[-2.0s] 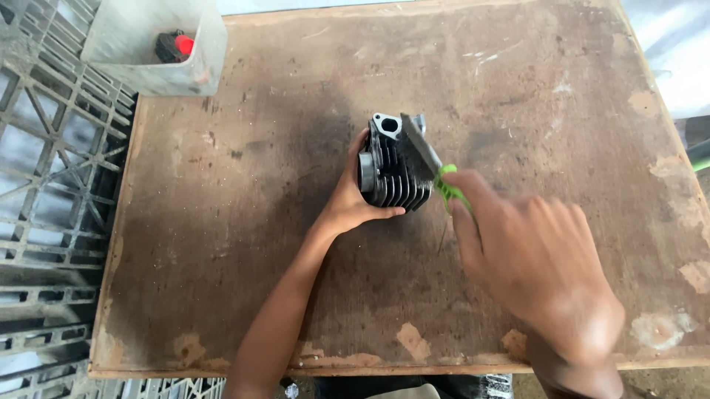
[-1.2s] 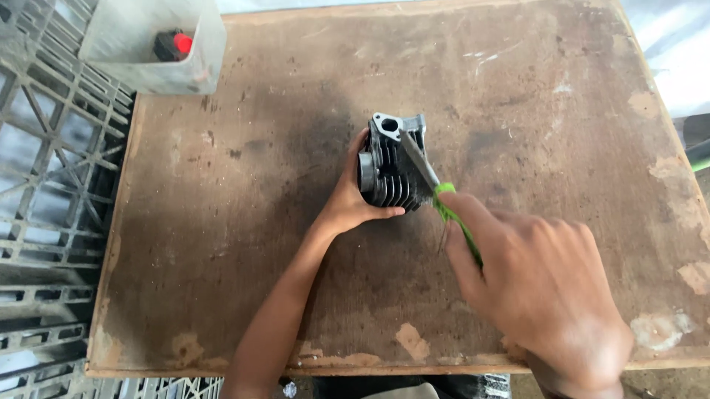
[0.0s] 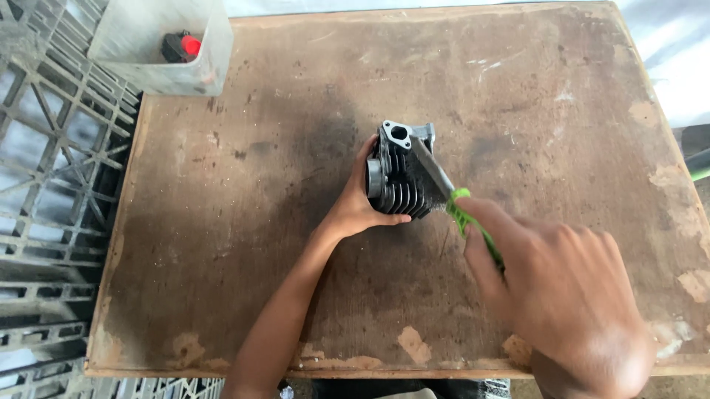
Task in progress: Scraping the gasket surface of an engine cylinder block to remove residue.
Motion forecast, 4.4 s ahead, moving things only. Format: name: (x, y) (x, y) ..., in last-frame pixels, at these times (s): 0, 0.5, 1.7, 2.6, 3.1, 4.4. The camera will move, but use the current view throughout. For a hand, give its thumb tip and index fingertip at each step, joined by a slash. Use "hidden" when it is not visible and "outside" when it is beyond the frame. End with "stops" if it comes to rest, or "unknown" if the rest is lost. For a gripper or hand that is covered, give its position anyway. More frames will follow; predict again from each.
wire brush with green handle: (458, 203) (452, 186) (455, 202) (448, 201) (447, 186) (444, 186)
right hand: (482, 231)/(473, 194) (464, 205)/(466, 184) (478, 228)/(462, 196) (470, 237)/(462, 196) (461, 208)/(465, 189) (456, 205)/(455, 176)

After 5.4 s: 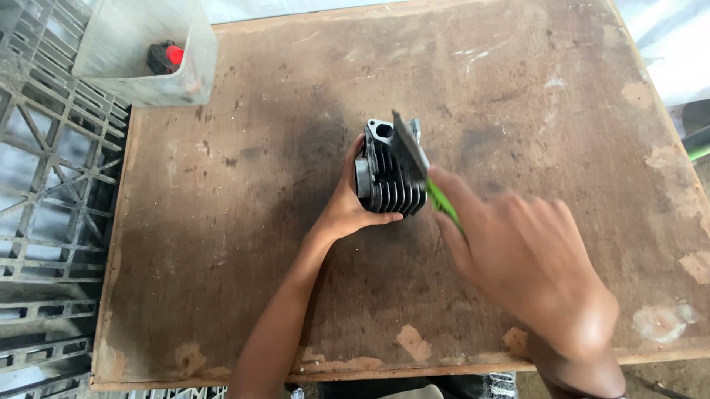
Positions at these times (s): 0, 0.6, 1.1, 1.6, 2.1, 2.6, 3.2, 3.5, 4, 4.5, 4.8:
wire brush with green handle: (432, 185) (434, 186) (432, 196) (428, 196) (433, 193) (429, 200) (431, 189) (433, 182) (437, 183) (435, 190) (436, 199)
right hand: (444, 206)/(439, 168) (449, 208)/(442, 169) (447, 215)/(443, 192) (440, 221)/(435, 187) (444, 211)/(449, 196) (441, 227)/(440, 190) (441, 212)/(441, 182) (441, 202)/(444, 165) (446, 203)/(463, 188) (444, 211)/(456, 193) (446, 221)/(457, 196)

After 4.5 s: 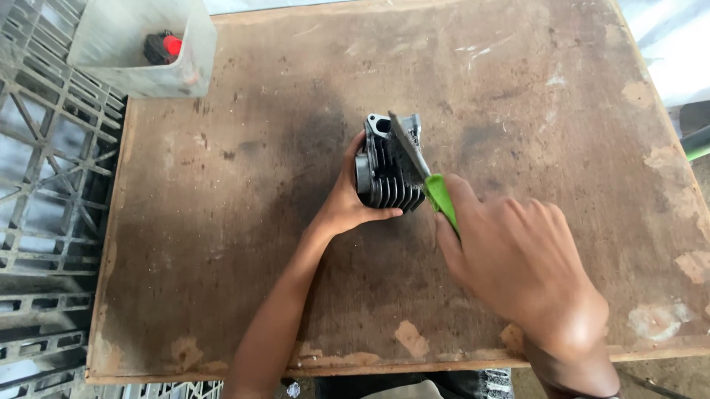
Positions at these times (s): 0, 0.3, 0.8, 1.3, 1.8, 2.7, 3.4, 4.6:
wire brush with green handle: (435, 187) (435, 197) (439, 180) (437, 189) (436, 177) (441, 171) (444, 191) (440, 178)
right hand: (444, 208)/(456, 190) (445, 218)/(456, 194) (447, 203)/(474, 213) (444, 208)/(470, 223) (447, 199)/(463, 191) (451, 189)/(463, 186) (452, 204)/(472, 215) (450, 189)/(442, 172)

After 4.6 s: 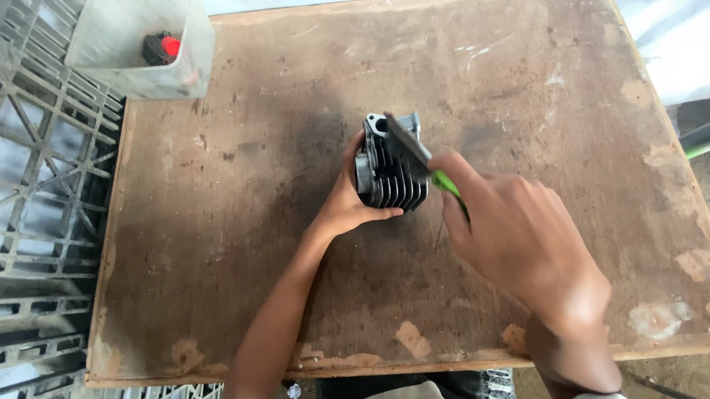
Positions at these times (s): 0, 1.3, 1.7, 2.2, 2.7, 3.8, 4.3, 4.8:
right hand: (450, 189)/(442, 172) (448, 187)/(453, 194) (449, 190)/(443, 170) (447, 170)/(448, 162) (454, 182)/(450, 161) (453, 179)/(453, 173) (450, 194)/(455, 198) (443, 198)/(453, 192)

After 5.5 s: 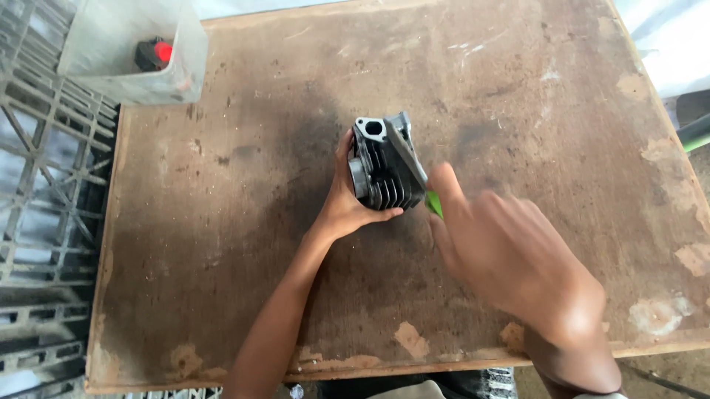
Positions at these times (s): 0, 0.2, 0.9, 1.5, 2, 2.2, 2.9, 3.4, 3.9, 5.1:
wire brush with green handle: (432, 197) (431, 183) (432, 176) (431, 170) (430, 178) (431, 184) (432, 191) (435, 176) (429, 194) (425, 194)
right hand: (438, 212)/(448, 196) (438, 190)/(444, 173) (432, 185)/(446, 177) (441, 190)/(437, 148) (438, 194)/(436, 161) (439, 200)/(441, 172) (443, 208)/(447, 190) (442, 190)/(449, 170) (441, 204)/(445, 201) (432, 210)/(439, 201)

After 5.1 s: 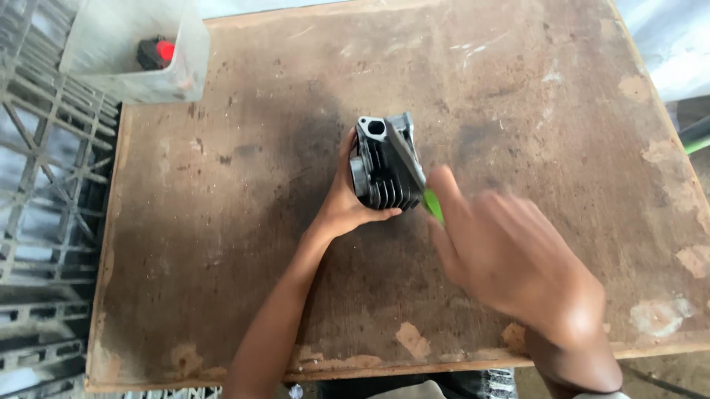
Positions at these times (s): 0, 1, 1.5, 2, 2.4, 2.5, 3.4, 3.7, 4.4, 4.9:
wire brush with green handle: (429, 196) (429, 199) (430, 196) (427, 188) (426, 194) (430, 192) (429, 197) (428, 191) (426, 197) (427, 176)
right hand: (436, 212)/(443, 203) (432, 213)/(448, 207) (430, 207)/(443, 194) (432, 201)/(442, 189) (427, 205)/(440, 189) (427, 204)/(439, 183) (426, 208)/(443, 194) (426, 201)/(442, 180) (422, 206)/(438, 189) (428, 181)/(440, 166)

